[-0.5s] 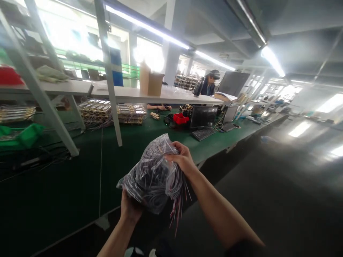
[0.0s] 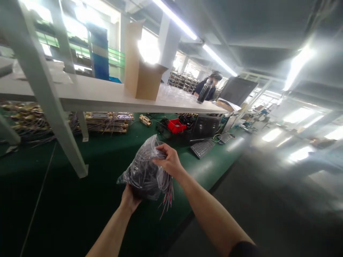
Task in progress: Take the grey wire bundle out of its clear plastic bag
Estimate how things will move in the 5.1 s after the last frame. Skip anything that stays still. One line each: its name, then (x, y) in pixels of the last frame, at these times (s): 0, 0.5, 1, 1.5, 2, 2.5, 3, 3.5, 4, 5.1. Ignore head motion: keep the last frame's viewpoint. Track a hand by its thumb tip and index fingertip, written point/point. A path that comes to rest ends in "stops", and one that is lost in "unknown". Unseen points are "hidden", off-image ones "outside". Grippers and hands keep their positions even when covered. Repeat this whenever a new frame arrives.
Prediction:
grey wire bundle: (165, 178) (153, 163) (156, 173) (163, 153) (170, 149) (174, 152) (175, 153) (174, 154) (174, 155) (170, 166)
clear plastic bag: (141, 171) (147, 157) (146, 160) (151, 167) (148, 173) (149, 173) (148, 173) (148, 173) (148, 174) (150, 181)
left hand: (132, 181)/(139, 177) (147, 151)/(141, 156) (143, 153)/(138, 158) (138, 158)/(139, 158) (132, 166)/(133, 164) (136, 167)/(135, 165) (136, 168)/(135, 166) (135, 168)/(134, 166) (137, 165)/(134, 162) (155, 157)/(157, 162)
right hand: (152, 162)/(155, 152) (148, 167)/(148, 156) (151, 171)/(151, 156) (166, 153)/(163, 146) (172, 143)/(168, 138) (178, 141)/(178, 139) (178, 142)/(179, 139) (177, 143)/(178, 140) (176, 144)/(177, 142) (171, 151)/(171, 150)

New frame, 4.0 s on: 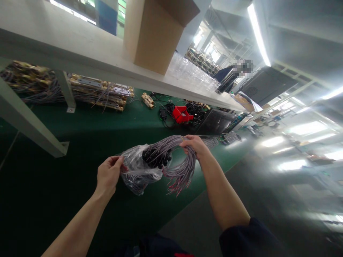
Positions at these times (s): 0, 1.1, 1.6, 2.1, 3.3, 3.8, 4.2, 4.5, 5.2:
grey wire bundle: (174, 158) (166, 163) (166, 164) (165, 163) (164, 163) (165, 158) (163, 162) (162, 165) (161, 172)
clear plastic bag: (137, 171) (138, 178) (138, 178) (137, 179) hidden hidden hidden (136, 180) (137, 181)
left hand: (125, 158)/(122, 153) (151, 149)/(151, 155) stops
right hand: (180, 144)/(182, 141) (171, 145)/(171, 144) (170, 145)/(171, 144) (170, 145)/(171, 145) (170, 146)/(171, 145) (171, 146)/(172, 146) (171, 146)/(171, 146) (170, 147)/(170, 147) (168, 157)/(168, 158)

